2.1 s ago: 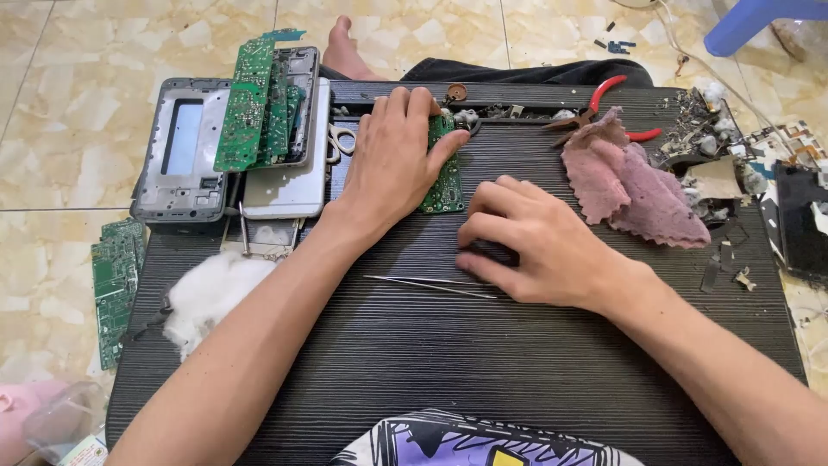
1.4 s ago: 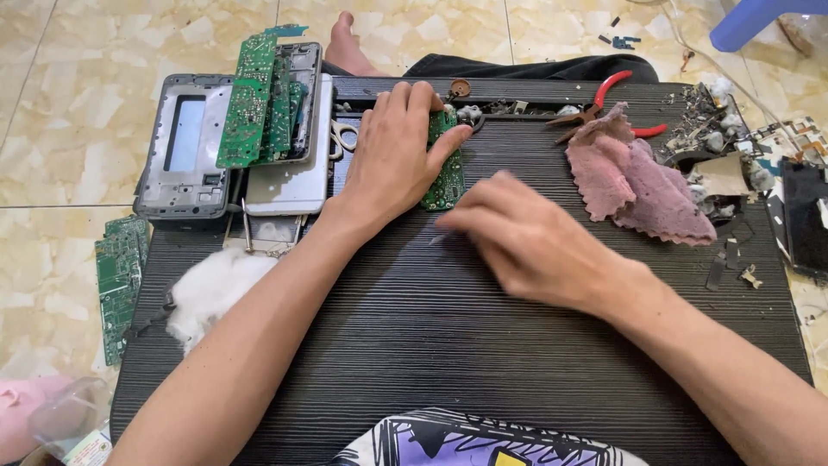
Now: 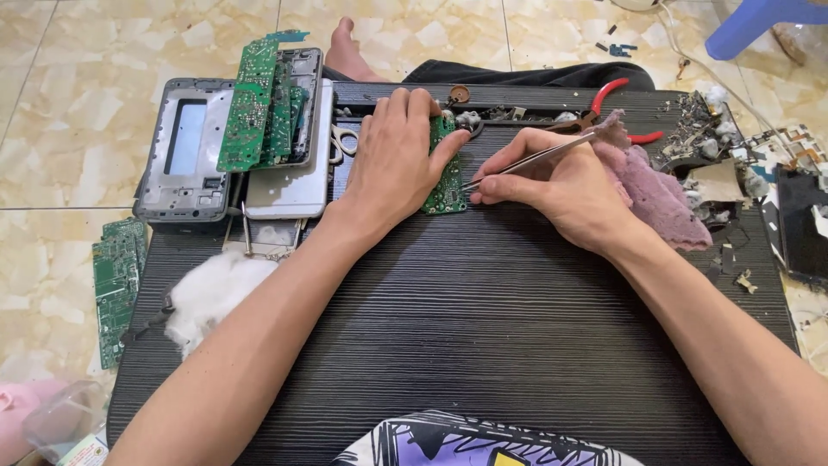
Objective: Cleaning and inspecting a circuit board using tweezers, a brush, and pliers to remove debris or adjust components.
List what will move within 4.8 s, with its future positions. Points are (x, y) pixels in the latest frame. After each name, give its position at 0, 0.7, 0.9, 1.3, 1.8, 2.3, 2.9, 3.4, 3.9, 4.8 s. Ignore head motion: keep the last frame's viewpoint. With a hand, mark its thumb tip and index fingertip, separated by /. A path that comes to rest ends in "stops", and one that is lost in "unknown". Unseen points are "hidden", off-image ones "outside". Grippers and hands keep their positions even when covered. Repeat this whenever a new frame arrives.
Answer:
right hand: (488, 189)/(491, 177) (490, 185)/(497, 181) (487, 186)/(491, 180) (484, 189)/(489, 181) (489, 191)/(493, 183) (479, 171)/(482, 166) (485, 190)/(491, 176) (478, 188)/(480, 173) (473, 171)/(477, 168) (474, 185)/(478, 171)

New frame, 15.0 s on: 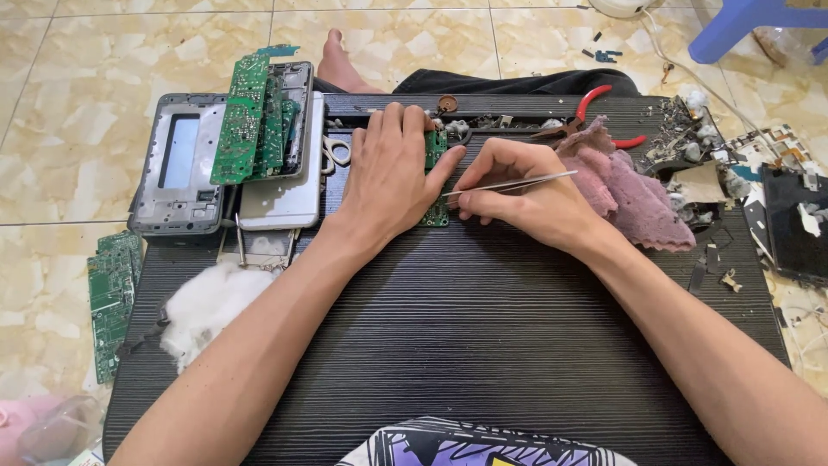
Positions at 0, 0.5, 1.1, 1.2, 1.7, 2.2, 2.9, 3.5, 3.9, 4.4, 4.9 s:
metal tweezers: (510, 183) (512, 185) (510, 183) (510, 183) (509, 183) (508, 182) (514, 174) (511, 175) (509, 191) (496, 232) (513, 180)
left hand: (460, 147)/(426, 128) (446, 135)/(424, 130) (444, 133)/(423, 129) (443, 135)/(423, 129) (444, 135)/(422, 129) (441, 129)/(418, 126) (438, 121)/(412, 119) (444, 125)/(414, 121) (438, 122)/(415, 122) (415, 121)/(415, 124) (419, 122)/(415, 125)
right hand: (459, 204)/(460, 186) (462, 206)/(459, 192) (462, 205)/(458, 191) (461, 202)/(457, 189) (461, 204)/(459, 192) (459, 205)/(458, 192) (464, 190)/(467, 175) (460, 194)/(462, 181) (462, 204)/(463, 191) (456, 199)/(463, 217) (457, 198)/(470, 177)

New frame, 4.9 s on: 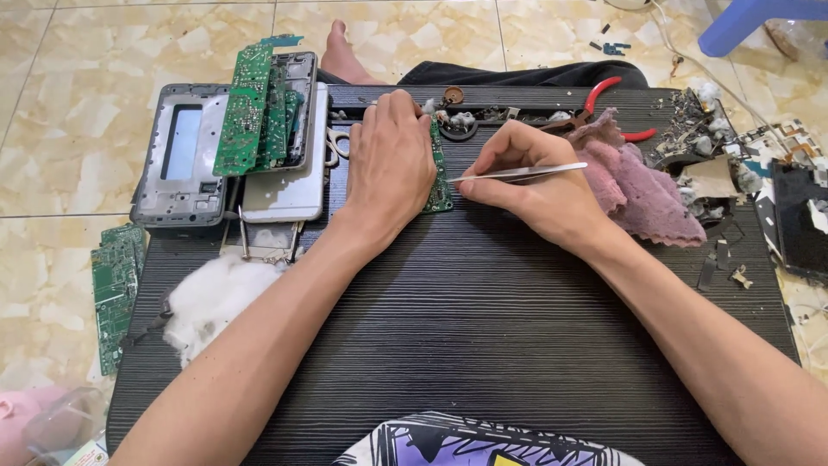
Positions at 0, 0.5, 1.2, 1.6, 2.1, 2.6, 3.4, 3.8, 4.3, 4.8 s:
metal tweezers: (517, 173) (507, 197) (508, 209) (513, 180) (513, 178) (493, 234) (519, 167) (520, 170) (519, 170) (513, 198)
right hand: (460, 191)/(474, 170) (458, 203)/(469, 199) (469, 180)/(479, 200) (454, 195)/(460, 177) (458, 195)/(469, 183) (446, 201)/(464, 226) (462, 189)/(478, 173) (463, 196)/(476, 173) (464, 195)/(476, 177) (457, 199)/(479, 207)

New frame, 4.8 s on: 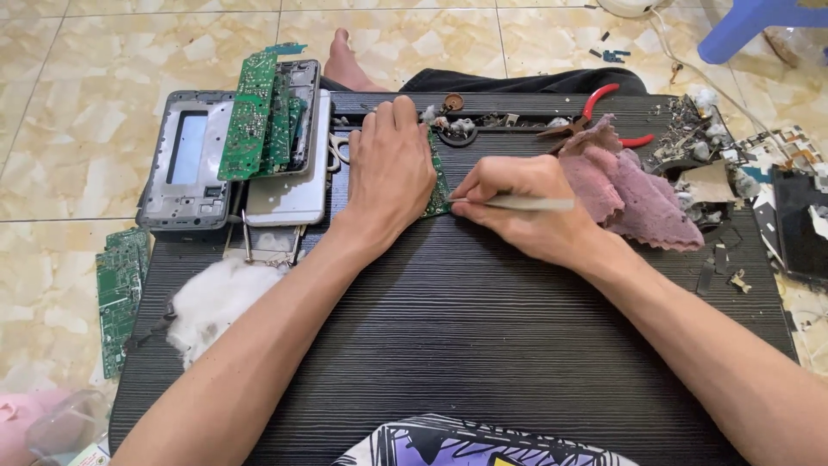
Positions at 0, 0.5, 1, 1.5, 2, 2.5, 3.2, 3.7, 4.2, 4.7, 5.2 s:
metal tweezers: (511, 202) (528, 175) (520, 167) (521, 156) (522, 155) (519, 151) (515, 152) (523, 156) (517, 157) stops
small green circuit board: (435, 170) (438, 171) (432, 162) (423, 154) (424, 154) (421, 149) (427, 143) (420, 141) stops
left hand: (420, 123)/(413, 125) (420, 123)/(415, 130) (422, 113)/(407, 115) (438, 110)/(408, 105) (445, 115)/(408, 107) (446, 117)/(418, 104) (460, 107)/(431, 111) (446, 100)/(410, 104) (439, 101)/(408, 108) (440, 100)/(400, 97) (438, 99)/(407, 111)
right hand: (456, 204)/(478, 211) (471, 185)/(489, 176) (474, 187)/(475, 172) (473, 170)/(491, 171) (477, 168)/(497, 170) (468, 169)/(485, 171) (464, 183)/(485, 178) (466, 169)/(479, 174) (461, 170)/(474, 176) (460, 182)/(472, 184) (460, 166)/(476, 173)

